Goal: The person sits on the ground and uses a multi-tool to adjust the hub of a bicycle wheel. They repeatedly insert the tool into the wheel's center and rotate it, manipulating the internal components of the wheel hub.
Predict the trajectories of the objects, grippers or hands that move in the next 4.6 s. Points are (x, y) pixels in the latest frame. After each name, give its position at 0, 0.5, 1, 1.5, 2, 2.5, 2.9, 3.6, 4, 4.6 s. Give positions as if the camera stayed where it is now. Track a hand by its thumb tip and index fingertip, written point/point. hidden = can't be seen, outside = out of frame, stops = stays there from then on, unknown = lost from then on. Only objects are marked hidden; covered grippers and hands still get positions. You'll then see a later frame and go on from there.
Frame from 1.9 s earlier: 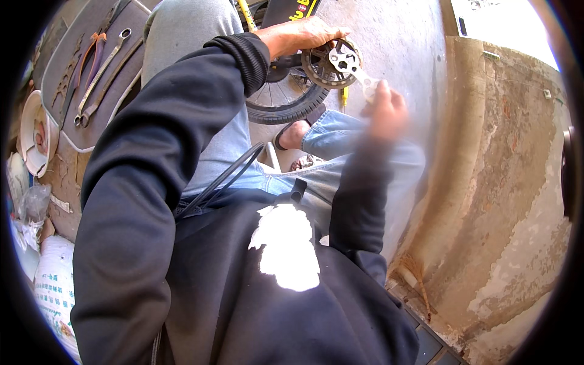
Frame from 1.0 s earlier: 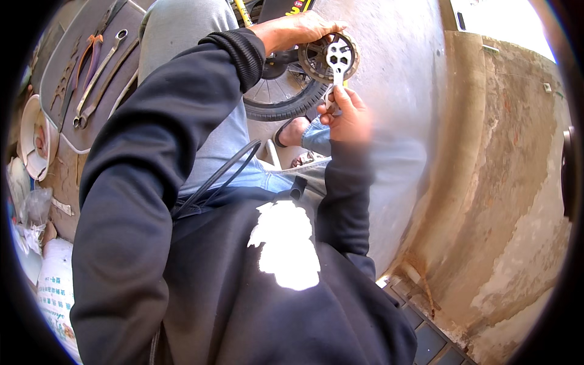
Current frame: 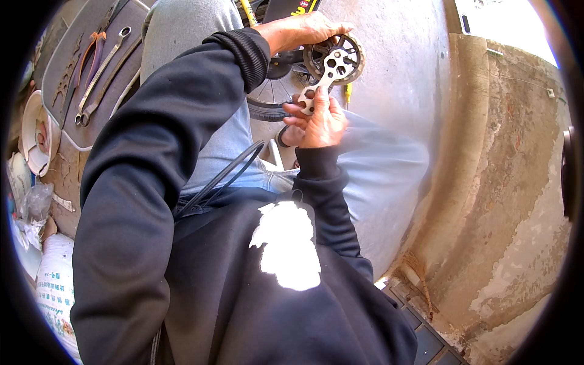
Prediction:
flat silver multi-hole wrench: (325, 80) (322, 80) (357, 82) (324, 77) (333, 79) (334, 81) (326, 80) (343, 80) (363, 68) (365, 67)
right hand: (325, 90)/(309, 94) (322, 87)/(305, 91) (363, 94)/(355, 102) (330, 92)/(319, 96) (336, 93)/(325, 96) (340, 96)/(329, 97) (327, 92)/(311, 95) (354, 96)/(343, 107) (383, 70)/(378, 83) (382, 77)/(376, 81)

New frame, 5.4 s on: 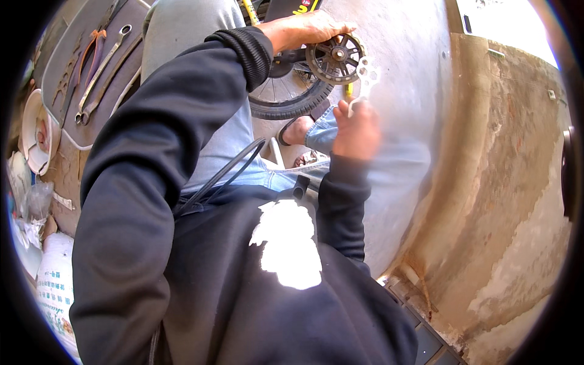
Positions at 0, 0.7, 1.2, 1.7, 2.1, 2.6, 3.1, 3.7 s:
flat silver multi-hole wrench: (365, 87) (336, 79) (323, 76) (316, 67) (321, 77) (350, 77) (377, 58) (339, 78)
right hand: (362, 103)/(361, 103) (333, 86)/(326, 88) (320, 79)/(308, 82) (313, 67)/(292, 67) (319, 80)/(305, 84) (353, 85)/(348, 91) (384, 66)/(380, 74) (341, 86)/(326, 96)

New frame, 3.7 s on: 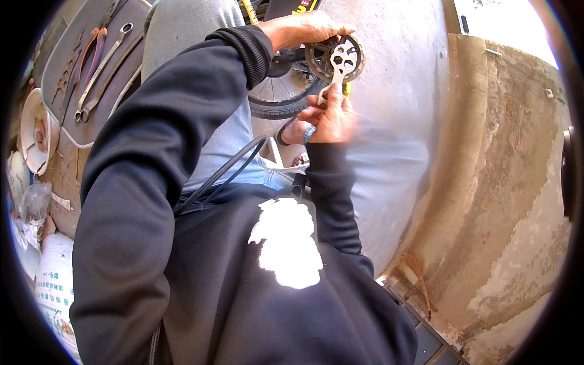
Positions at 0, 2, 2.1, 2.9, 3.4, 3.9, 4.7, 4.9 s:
flat silver multi-hole wrench: (338, 78) (330, 80) (332, 79) (365, 61) (363, 74) (347, 80) (328, 77) (325, 77)
right hand: (340, 86)/(325, 96) (332, 89)/(314, 97) (334, 89)/(317, 98) (376, 60)/(373, 68) (372, 87)/(366, 89) (353, 90)/(345, 93) (328, 87)/(309, 89) (323, 84)/(304, 87)

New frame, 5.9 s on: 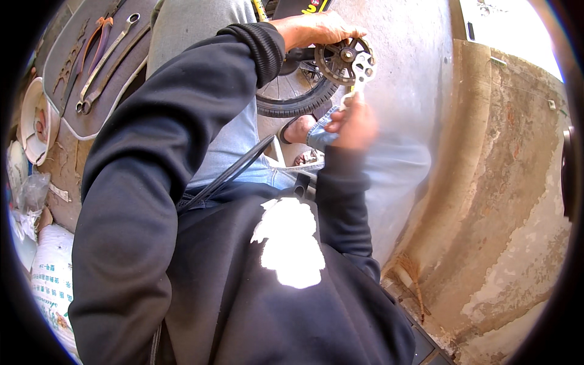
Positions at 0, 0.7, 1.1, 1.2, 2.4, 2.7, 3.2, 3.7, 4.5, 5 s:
flat silver multi-hole wrench: (359, 85) (345, 81) (332, 78) (330, 77) (362, 78) (405, 72) (368, 85) (358, 87) (334, 81) (326, 75)
right hand: (360, 95)/(346, 102) (345, 90)/(328, 96) (330, 86)/(312, 89) (328, 84)/(310, 88) (370, 88)/(363, 101) (411, 81)/(401, 91) (371, 98)/(364, 95) (355, 89)/(344, 94) (331, 81)/(316, 90) (322, 73)/(308, 81)

